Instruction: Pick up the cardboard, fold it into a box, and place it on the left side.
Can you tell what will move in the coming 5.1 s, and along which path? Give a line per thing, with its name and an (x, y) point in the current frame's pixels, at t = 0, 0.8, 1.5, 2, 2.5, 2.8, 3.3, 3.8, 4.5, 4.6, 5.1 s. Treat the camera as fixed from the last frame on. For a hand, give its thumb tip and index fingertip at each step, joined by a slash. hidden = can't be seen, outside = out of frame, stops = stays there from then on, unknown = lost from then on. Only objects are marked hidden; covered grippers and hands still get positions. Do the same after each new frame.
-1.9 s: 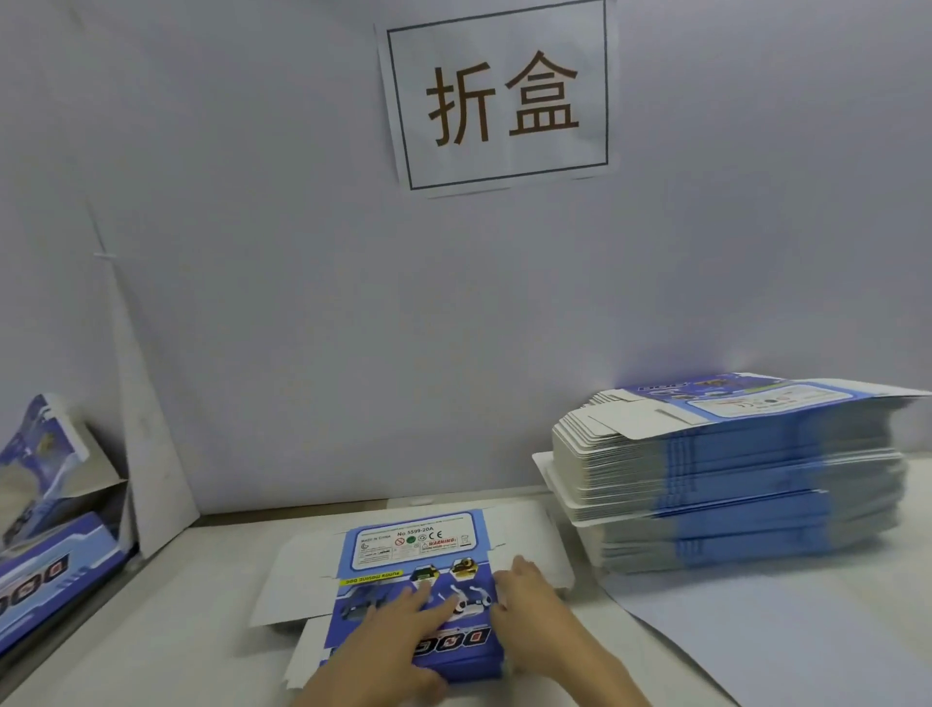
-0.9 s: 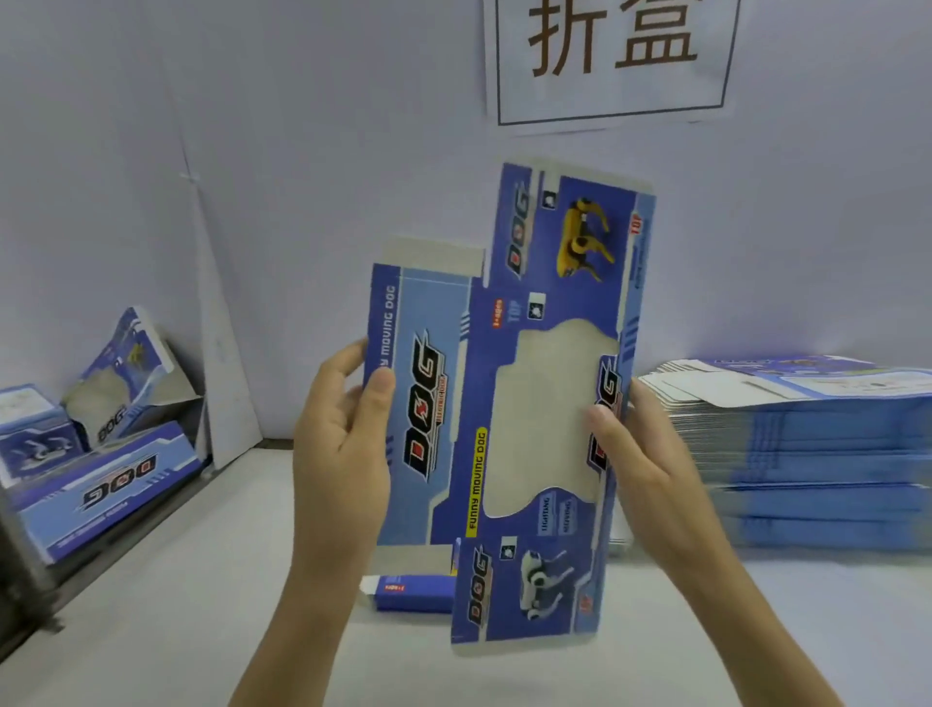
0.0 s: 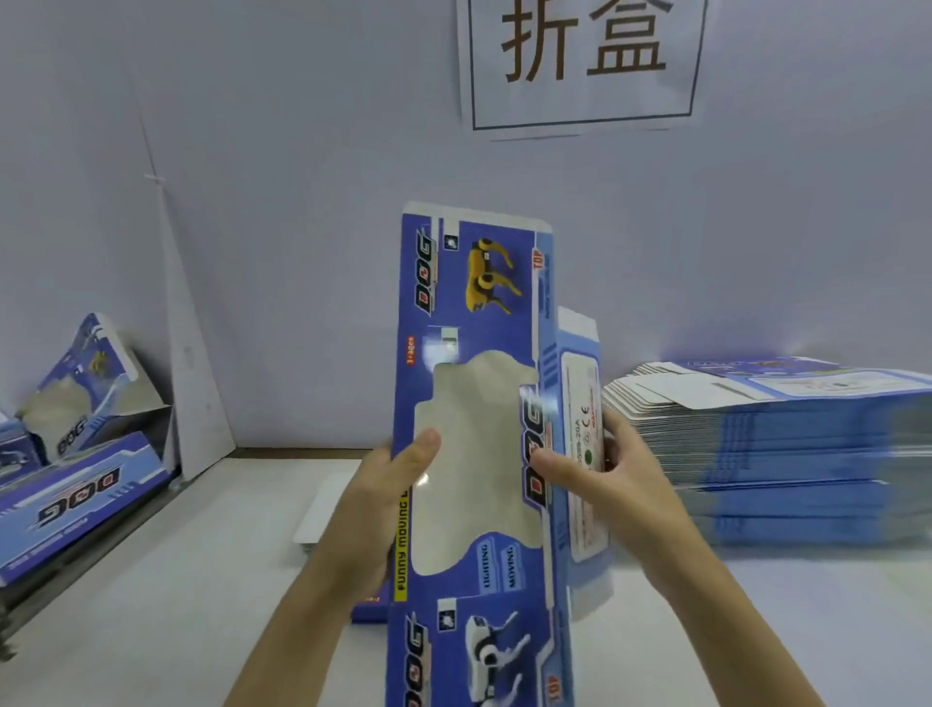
blue DOG toy cardboard box: (488, 459) (492, 477) (470, 449) (460, 470) (452, 495) (503, 426) (556, 506) (552, 516) (561, 530) (561, 527) (556, 538)
left hand: (448, 438)/(462, 433) (433, 462)/(440, 451) (440, 430)/(438, 408) (409, 433)/(426, 429) (430, 451)/(454, 440) (402, 402)/(457, 397) (519, 496)/(474, 399) (496, 534)/(469, 415) (512, 483)/(443, 341) (498, 471)/(441, 334) (480, 464)/(462, 476)
right hand: (522, 460)/(564, 405) (562, 452)/(552, 432) (542, 447)/(543, 411) (596, 464)/(577, 400) (525, 499)/(545, 371) (570, 444)/(570, 363) (600, 445)/(647, 306) (607, 459)/(611, 379) (621, 482)/(609, 407) (618, 469)/(598, 396) (611, 462)/(576, 407)

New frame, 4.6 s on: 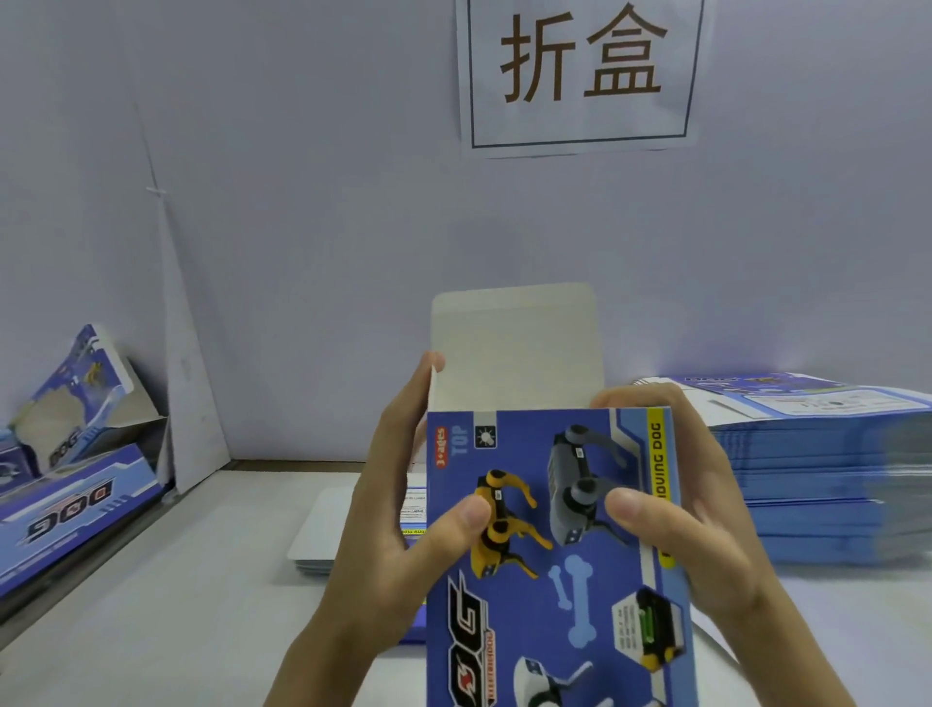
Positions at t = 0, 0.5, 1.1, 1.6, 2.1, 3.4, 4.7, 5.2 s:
blue DOG toy cardboard box: (556, 551) (551, 562) (540, 562) (516, 465) (545, 484) (493, 465) (460, 471) (476, 459)
left hand: (493, 494)/(438, 355) (475, 486)/(458, 499) (462, 482)/(450, 484) (572, 571)/(407, 349) (547, 566)/(455, 379) (511, 582)/(486, 382) (536, 562)/(477, 380) (556, 554)/(468, 352)
right hand: (613, 493)/(594, 418) (607, 486)/(572, 429) (606, 502)/(596, 456) (644, 411)/(683, 363) (606, 434)/(590, 458) (728, 375)/(680, 360) (556, 431)/(515, 371) (557, 455)/(536, 379)

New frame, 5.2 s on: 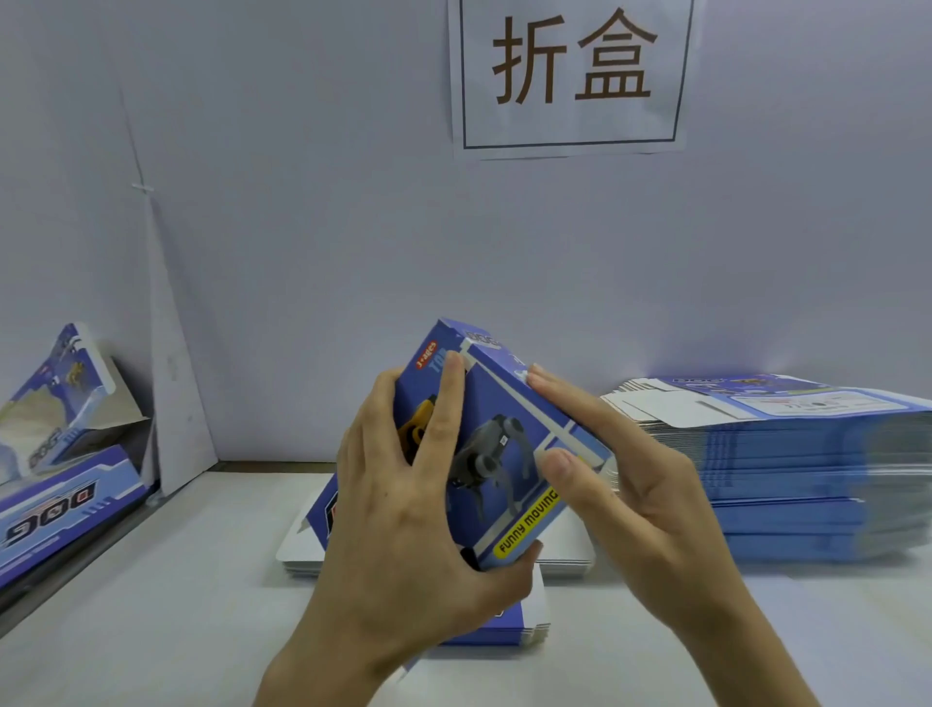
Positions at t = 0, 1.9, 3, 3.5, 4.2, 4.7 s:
blue DOG toy cardboard box: (466, 459) (496, 436) (394, 492) (479, 395) (500, 407) (510, 402)
left hand: (545, 554)/(458, 353) (523, 459)/(413, 309) (469, 449)/(507, 419) (480, 458)/(405, 350) (492, 460)/(446, 366) (457, 436)/(464, 383)
right hand: (546, 455)/(526, 379) (489, 529)/(544, 369) (471, 528)/(494, 409) (544, 455)/(568, 394) (564, 463)/(572, 376) (565, 455)/(585, 386)

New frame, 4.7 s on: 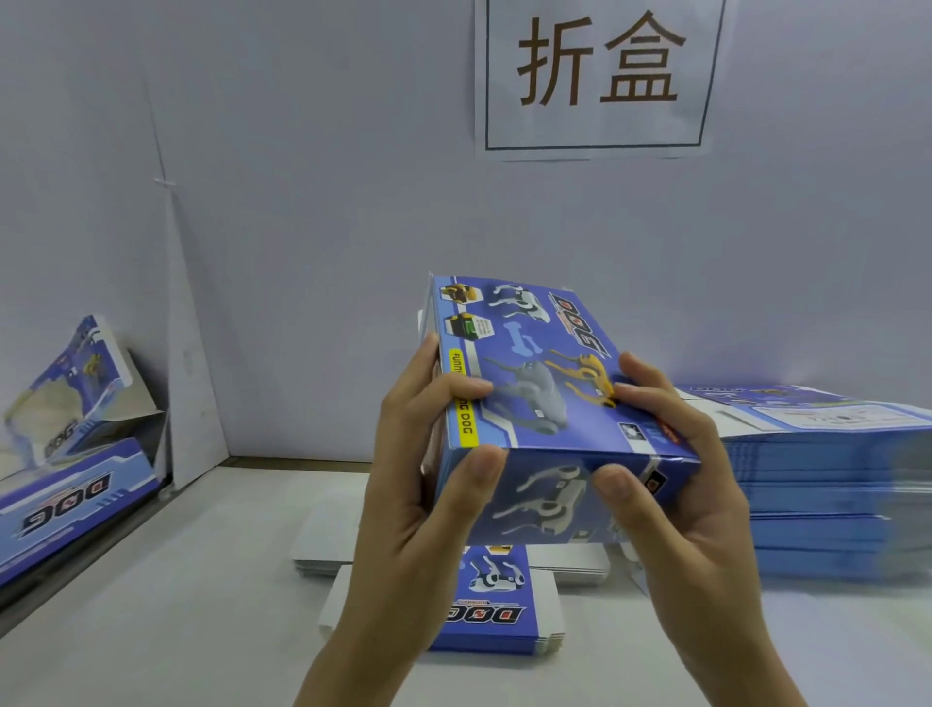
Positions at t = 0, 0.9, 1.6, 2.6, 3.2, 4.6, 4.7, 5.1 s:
blue DOG toy cardboard box: (546, 408) (557, 426) (585, 415) (544, 498) (533, 499) (611, 489) (623, 491) (601, 527)
left hand: (498, 443)/(501, 388) (463, 442)/(461, 352) (534, 505)/(494, 391) (469, 451)/(475, 445) (414, 460)/(442, 462) (618, 601)/(459, 425) (637, 616)/(480, 421) (575, 560)/(498, 436)
right hand: (600, 464)/(619, 393) (607, 468)/(621, 356) (603, 497)/(611, 383) (616, 484)/(599, 461) (606, 494)/(614, 498) (660, 429)/(625, 458) (672, 432)/(634, 443) (629, 448)/(600, 471)

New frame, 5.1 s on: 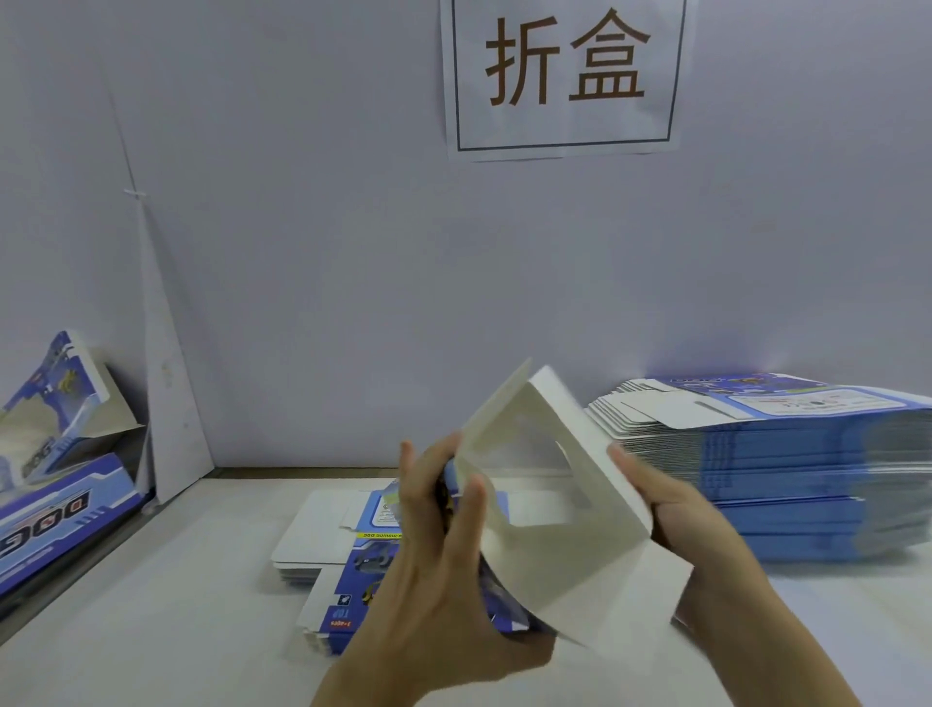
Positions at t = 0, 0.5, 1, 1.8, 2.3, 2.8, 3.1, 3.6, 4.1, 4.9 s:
blue DOG toy cardboard box: (539, 525) (505, 524) (473, 521) (327, 429) outside outside stops
blue DOG toy cardboard box: (379, 566) (379, 566) (379, 566) (379, 566) (379, 566) (416, 572) (407, 559) (430, 454) (458, 490) (479, 503)
left hand: (548, 556)/(464, 437) (546, 630)/(444, 404) (531, 557)/(368, 380) (307, 470)/(317, 476) (309, 416)/(295, 379) (464, 638)/(457, 555) (439, 579)/(452, 550) (347, 398)/(363, 386) (490, 470)/(370, 374) (427, 461)/(432, 438)
right hand: (601, 443)/(574, 466) (644, 436)/(642, 401) (569, 529)/(593, 396) (513, 531)/(506, 452) (488, 556)/(467, 505) (506, 568)/(499, 539) (534, 542)/(524, 514) (543, 470)/(554, 400) (548, 468)/(569, 418) (576, 481)/(571, 435)

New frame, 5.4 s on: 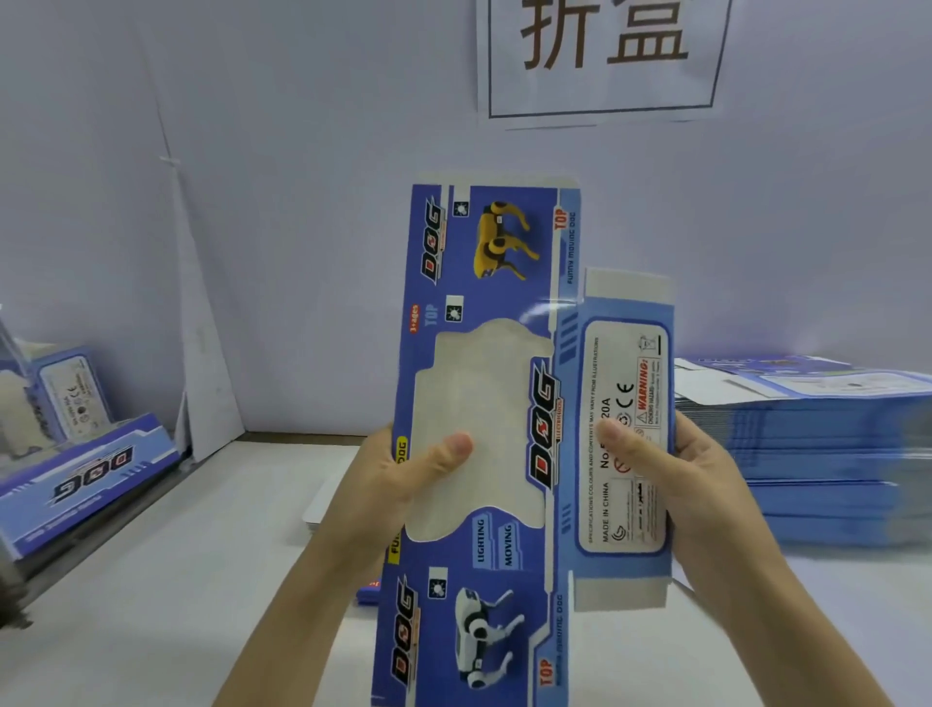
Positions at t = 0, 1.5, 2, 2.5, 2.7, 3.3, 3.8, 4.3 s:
blue DOG toy cardboard box: (517, 442) (547, 420) (588, 444) (565, 438) (568, 443) (573, 460) (528, 459) (517, 468)
left hand: (462, 445)/(466, 426) (513, 446)/(465, 380) (565, 502)/(499, 385) (559, 506)/(502, 371) (572, 504)/(506, 355) (515, 409)/(549, 397) (489, 445)/(494, 414) (423, 457)/(470, 435)
right hand: (610, 436)/(599, 401) (605, 405)/(584, 380) (709, 394)/(598, 389) (595, 438)/(567, 402) (598, 441)/(572, 406) (611, 433)/(592, 399) (576, 471)/(554, 399) (590, 496)/(544, 413)

